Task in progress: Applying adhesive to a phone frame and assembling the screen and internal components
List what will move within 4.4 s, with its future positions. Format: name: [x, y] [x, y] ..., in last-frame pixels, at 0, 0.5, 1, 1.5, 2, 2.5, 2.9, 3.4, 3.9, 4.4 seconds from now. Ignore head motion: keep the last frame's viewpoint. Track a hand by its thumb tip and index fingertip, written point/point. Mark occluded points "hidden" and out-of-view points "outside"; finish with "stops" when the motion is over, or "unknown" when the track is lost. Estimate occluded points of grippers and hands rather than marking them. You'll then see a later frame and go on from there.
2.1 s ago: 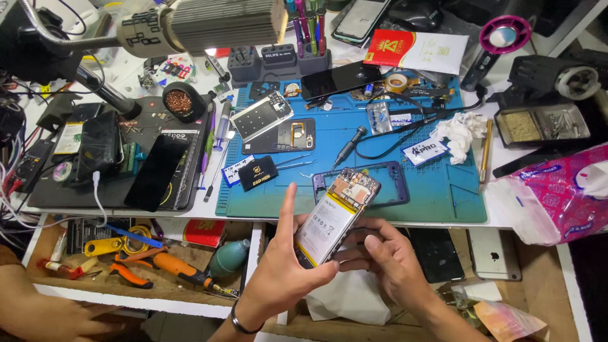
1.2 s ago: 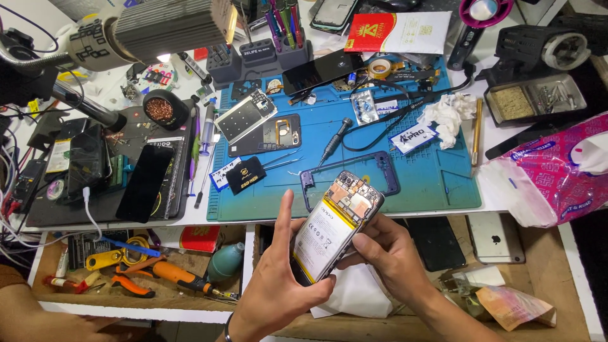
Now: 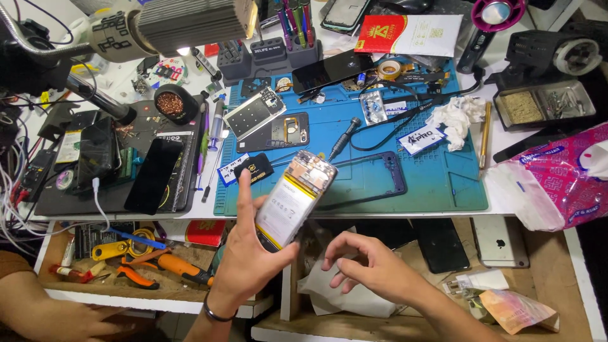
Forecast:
opened phone with exposed battery: [295, 200] [279, 219] [246, 228] [241, 225] [248, 217] [262, 207] [279, 205] [295, 196] [320, 194] [338, 198]
dark blue phone frame: [361, 180] [361, 180] [361, 180] [367, 167] [268, 114] [243, 113] [244, 116] [248, 112] stops
left hand: [294, 244]/[242, 171] [288, 260]/[246, 189] [251, 266]/[216, 200] [251, 260]/[225, 194] [268, 247]/[262, 186] [277, 238]/[286, 175] [294, 230]/[305, 165] [306, 223]/[312, 160] [308, 222]/[317, 159] [306, 224]/[314, 169]
right hand: [340, 262]/[329, 262] [330, 265]/[321, 257] [372, 211]/[366, 191] [386, 194]/[388, 188] [286, 126]/[290, 120] [257, 116]/[261, 116] [261, 122]/[260, 118] [374, 145]/[363, 127] [572, 320]/[561, 291] outside

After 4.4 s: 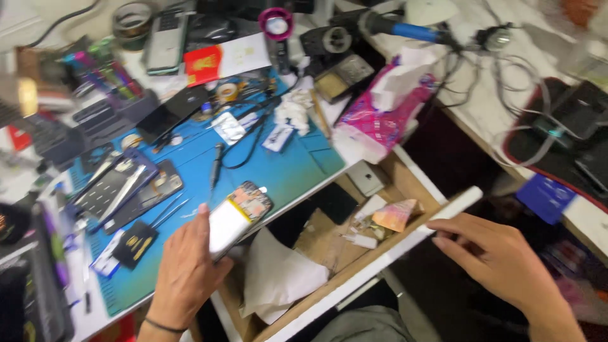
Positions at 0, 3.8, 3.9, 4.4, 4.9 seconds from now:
opened phone with exposed battery: [233, 219] [196, 225] [196, 225] [221, 212] [232, 203]
red and white packet: [116, 331] outside outside outside hidden
left hand: [224, 260]/[202, 206] outside outside outside unknown
right hand: [438, 243]/[428, 229] [371, 216]/[350, 204] [330, 250]/[303, 230] [245, 233]/[225, 228] [262, 213]/[245, 199]

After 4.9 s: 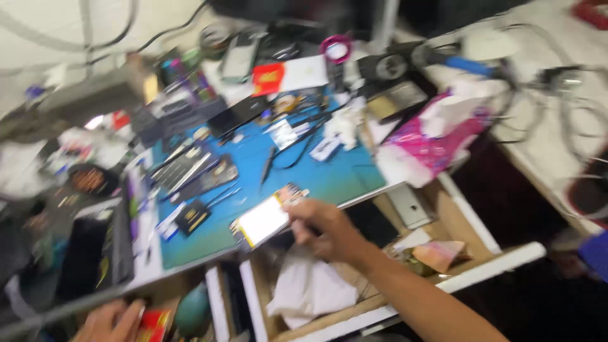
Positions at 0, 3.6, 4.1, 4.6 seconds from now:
opened phone with exposed battery: [270, 217] [252, 236] stops
white tissue: [308, 289] [323, 288] [337, 287] [341, 275]
right hand: [295, 231]/[282, 215] [330, 334]/[348, 242] [276, 313]/[308, 239] [306, 280]/[279, 256]

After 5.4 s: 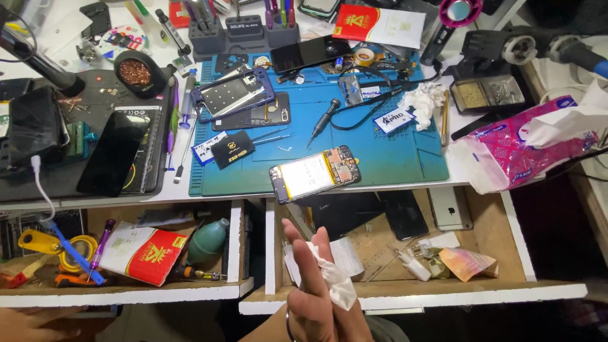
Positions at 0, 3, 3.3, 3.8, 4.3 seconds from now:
white tissue: [330, 274] [228, 164] [211, 154] [315, 197] [180, 153]
left hand: [313, 235]/[296, 222] [222, 187]/[223, 174] [192, 169]/[192, 161] [315, 216]/[304, 174] [154, 138]/[151, 104]

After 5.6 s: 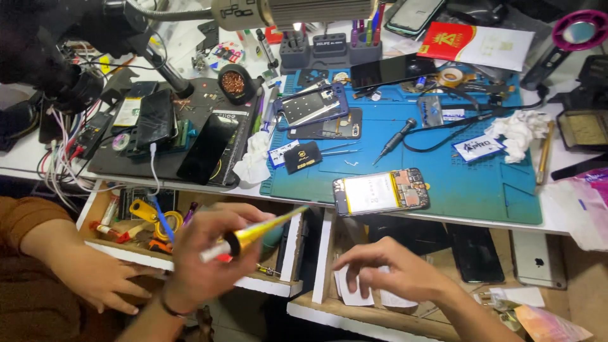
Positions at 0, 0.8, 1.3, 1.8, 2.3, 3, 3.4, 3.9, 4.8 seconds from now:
yellow T-7000 glue tube: [258, 231] [438, 202] [449, 199] [455, 197] [462, 198] [501, 192] [502, 188] [451, 193] [308, 164]
small white glue cap: [214, 253] [328, 233] [385, 223] [396, 220] [397, 220] [324, 193] [302, 180] stops
left hand: [265, 245]/[248, 225] [378, 226]/[373, 224] [382, 218]/[375, 238] [390, 218]/[384, 225] [388, 208]/[384, 239] [316, 192]/[322, 211] [302, 184]/[298, 179] [376, 199]/[379, 181] [322, 161]/[334, 164]
right hand: [360, 268]/[331, 259] [420, 211]/[400, 204] [432, 203]/[412, 205] [439, 201]/[417, 200] [447, 200]/[425, 198] [498, 190]/[471, 187] [500, 186]/[474, 178] [442, 194]/[423, 197] [374, 217]/[363, 230]

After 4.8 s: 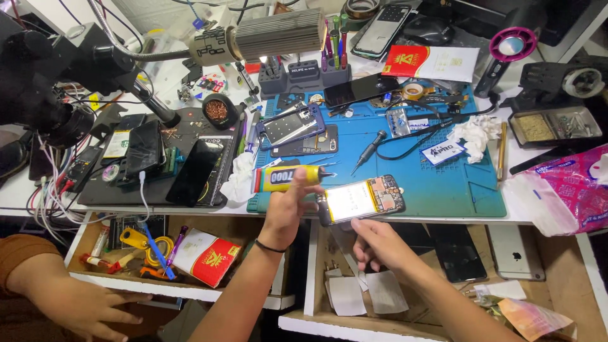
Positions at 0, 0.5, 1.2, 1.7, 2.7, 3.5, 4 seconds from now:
opened phone with exposed battery: [360, 200] [363, 200] [371, 208] [431, 180] [407, 191] [375, 206] [390, 230]
yellow T-7000 glue tube: [288, 177] [295, 179] [295, 197] [311, 198] [320, 194] stops
left hand: [300, 172]/[312, 175] [321, 176]/[322, 187] [318, 196]/[323, 205] [317, 218]/[312, 222] [321, 187]/[303, 177] [371, 250]/[361, 217] [381, 283]/[374, 242]
right hand: [354, 222]/[345, 236] [355, 217]/[354, 233] [367, 213]/[356, 219] [427, 180]/[417, 196] [402, 192]/[390, 210] [412, 217]/[375, 210] [470, 216]/[395, 164]

